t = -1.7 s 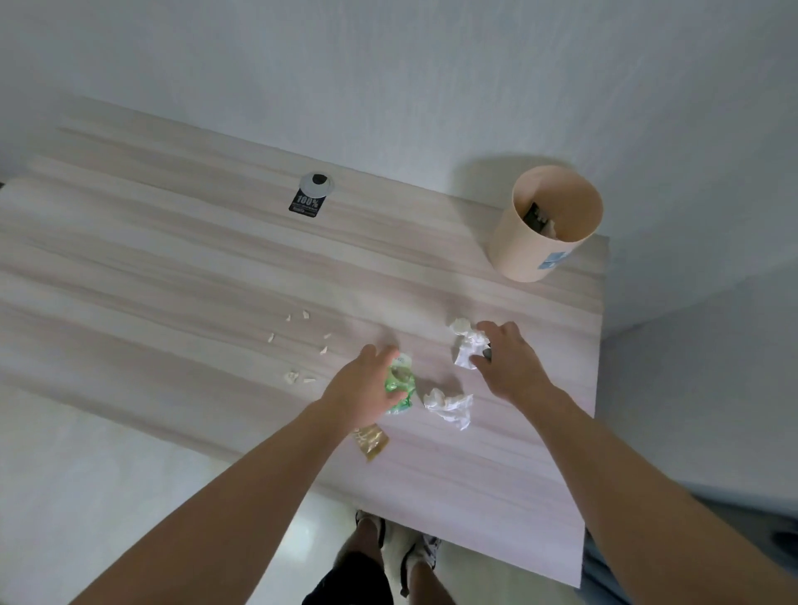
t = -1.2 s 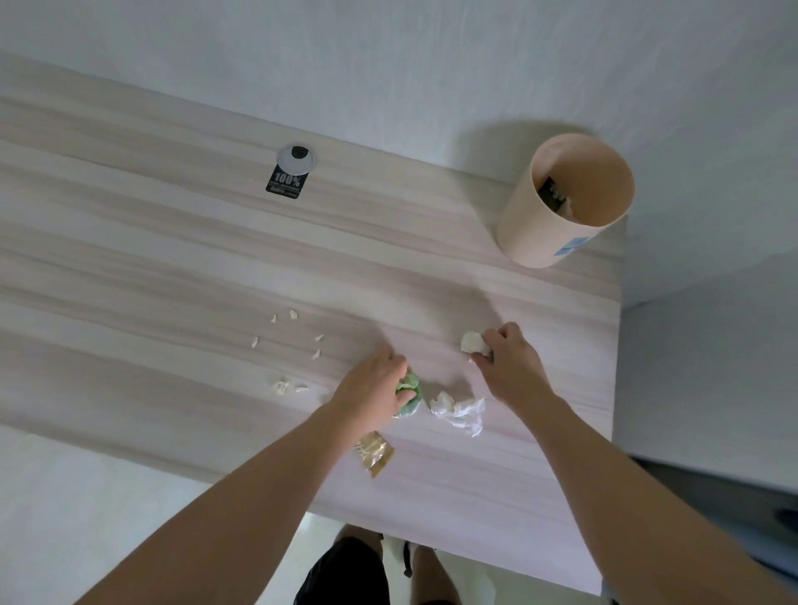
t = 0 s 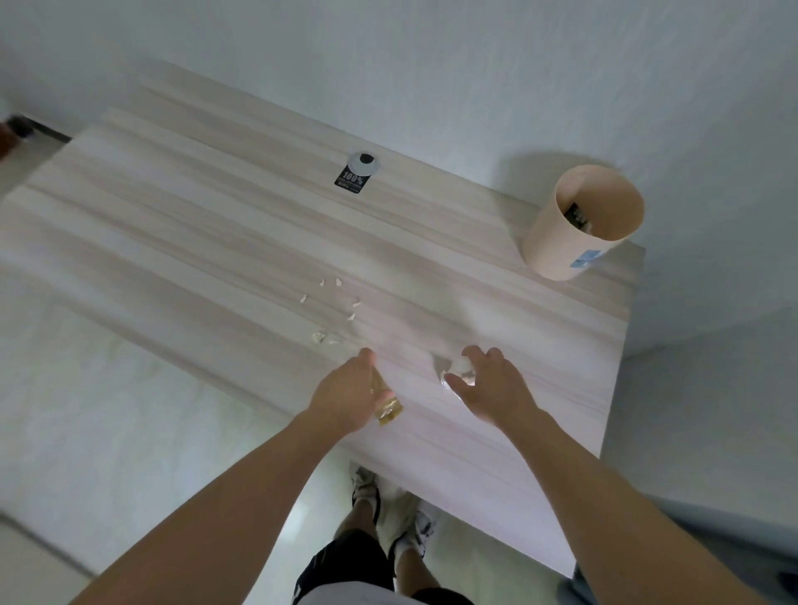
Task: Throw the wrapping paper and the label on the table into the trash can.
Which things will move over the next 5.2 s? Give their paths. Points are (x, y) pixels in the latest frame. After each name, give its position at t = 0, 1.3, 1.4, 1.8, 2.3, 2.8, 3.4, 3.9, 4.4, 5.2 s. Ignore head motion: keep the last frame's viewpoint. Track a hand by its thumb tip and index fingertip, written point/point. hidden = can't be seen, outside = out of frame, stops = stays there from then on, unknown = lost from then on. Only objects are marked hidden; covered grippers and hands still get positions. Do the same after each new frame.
gold wrapper: (388, 407) (404, 367) (413, 356) hidden hidden hidden hidden hidden hidden hidden
white wrapper with round end: (461, 365) (491, 374) (501, 367) (568, 318) (673, 261) outside (787, 181) (789, 194) (774, 175) (596, 178)
left hand: (390, 387)/(373, 366) (400, 356)/(402, 358) (409, 345)/(412, 348) (464, 268)/(465, 278) (539, 204)/(520, 192) (604, 131)/(615, 133) (644, 145)/(647, 146) (642, 190)/(646, 172) (629, 147)/(632, 112) (471, 83)/(470, 51)
right hand: (448, 376)/(464, 358) (496, 374)/(498, 381) (505, 369)/(507, 375) (545, 311)/(567, 320) (693, 205)/(717, 260) outside/(795, 197) (791, 172)/(786, 178) (781, 195)/(795, 199) (767, 174)/(770, 179) (588, 176)/(589, 172)

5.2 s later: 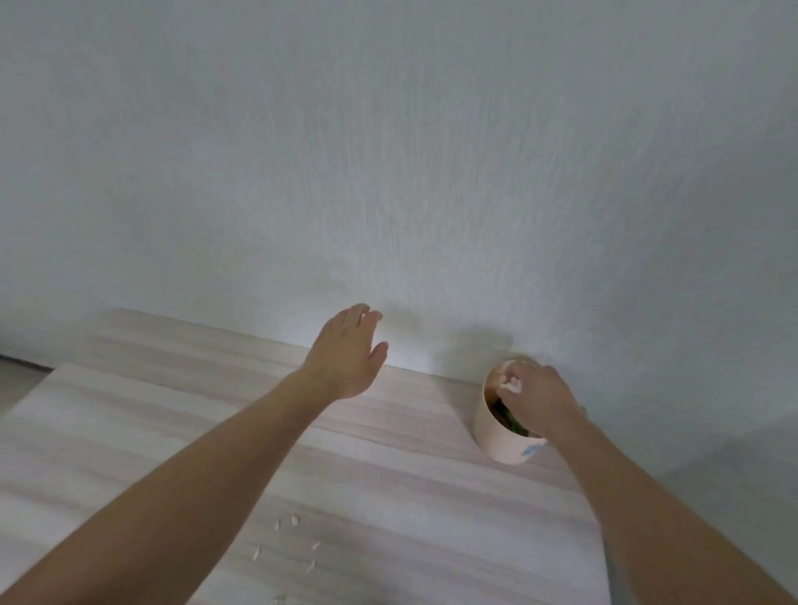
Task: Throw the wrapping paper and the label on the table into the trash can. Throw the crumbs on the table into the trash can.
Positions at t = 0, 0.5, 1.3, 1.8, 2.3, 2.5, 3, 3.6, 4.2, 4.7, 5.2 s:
small scattered white crumbs: (287, 534) (287, 534) (287, 534) (287, 534) (287, 534) (287, 534) (287, 534) (287, 534) (287, 521) (290, 520) (311, 538)
clump of white crumbs: (278, 602) (278, 602) (278, 602) (278, 602) (278, 602) (278, 602) (278, 602) (275, 604) outside hidden hidden
left hand: (381, 342)/(376, 313) (379, 343)/(374, 315) (356, 403)/(347, 361) (218, 470)/(215, 421) (71, 584)/(90, 523) (122, 588)/(141, 532) (220, 575)/(240, 549) (243, 549)/(246, 550) (266, 527)/(283, 517) (281, 510)/(277, 513) (294, 527)/(298, 536)
right hand: (504, 386)/(504, 377) (501, 366)/(513, 333) (542, 389)/(552, 347) (430, 478)/(446, 420) outside/(267, 562) outside/(269, 582) outside/(279, 582) outside outside (317, 598)/(311, 596) (325, 580)/(321, 582)

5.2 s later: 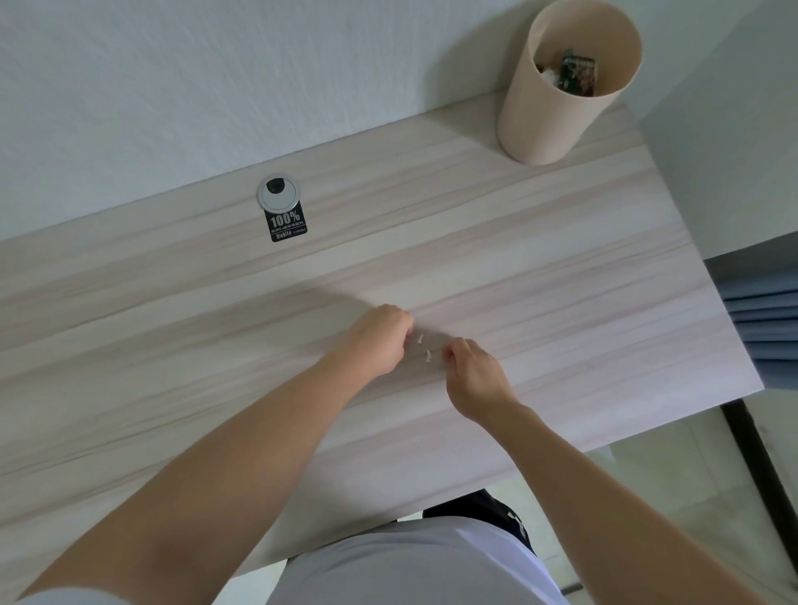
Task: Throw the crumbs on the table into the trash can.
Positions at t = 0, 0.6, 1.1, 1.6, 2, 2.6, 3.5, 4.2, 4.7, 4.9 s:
small scattered white crumbs: (413, 337) (392, 339) (375, 342) hidden hidden hidden hidden hidden hidden hidden
left hand: (390, 339)/(399, 343) (407, 344)/(419, 345) (368, 346)/(373, 346) (358, 344)/(358, 344) (333, 361)/(336, 362) (332, 381)/(333, 388) (481, 50)/(497, 50) (449, 12)/(461, 13) outside outside
right hand: (455, 355)/(449, 359) (459, 356)/(455, 361) (425, 356)/(434, 356) (441, 354)/(434, 355) (423, 359)/(426, 361) (473, 376)/(487, 384) outside outside outside outside

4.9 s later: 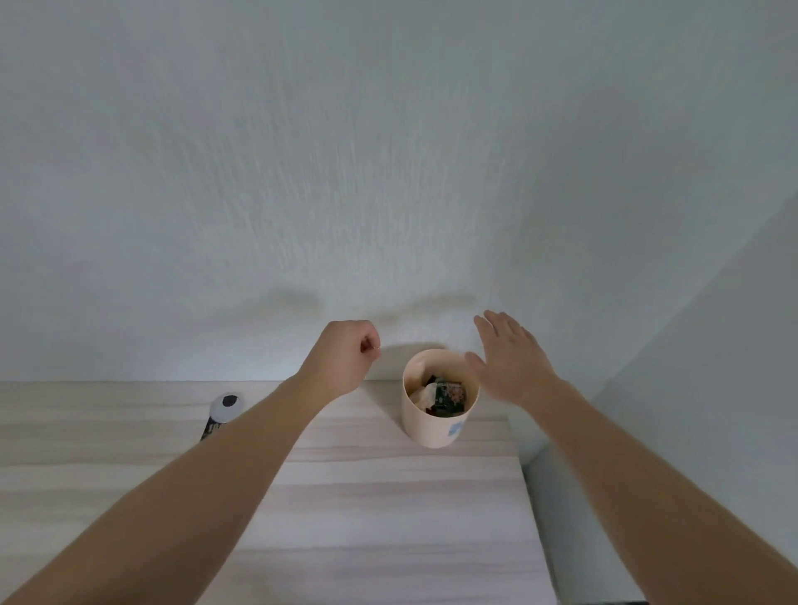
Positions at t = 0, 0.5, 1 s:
left hand: (371, 351)/(375, 356) (431, 367)/(446, 367) (443, 370)/(441, 333)
right hand: (470, 348)/(479, 311) (540, 362)/(550, 330) (525, 355)/(532, 326)

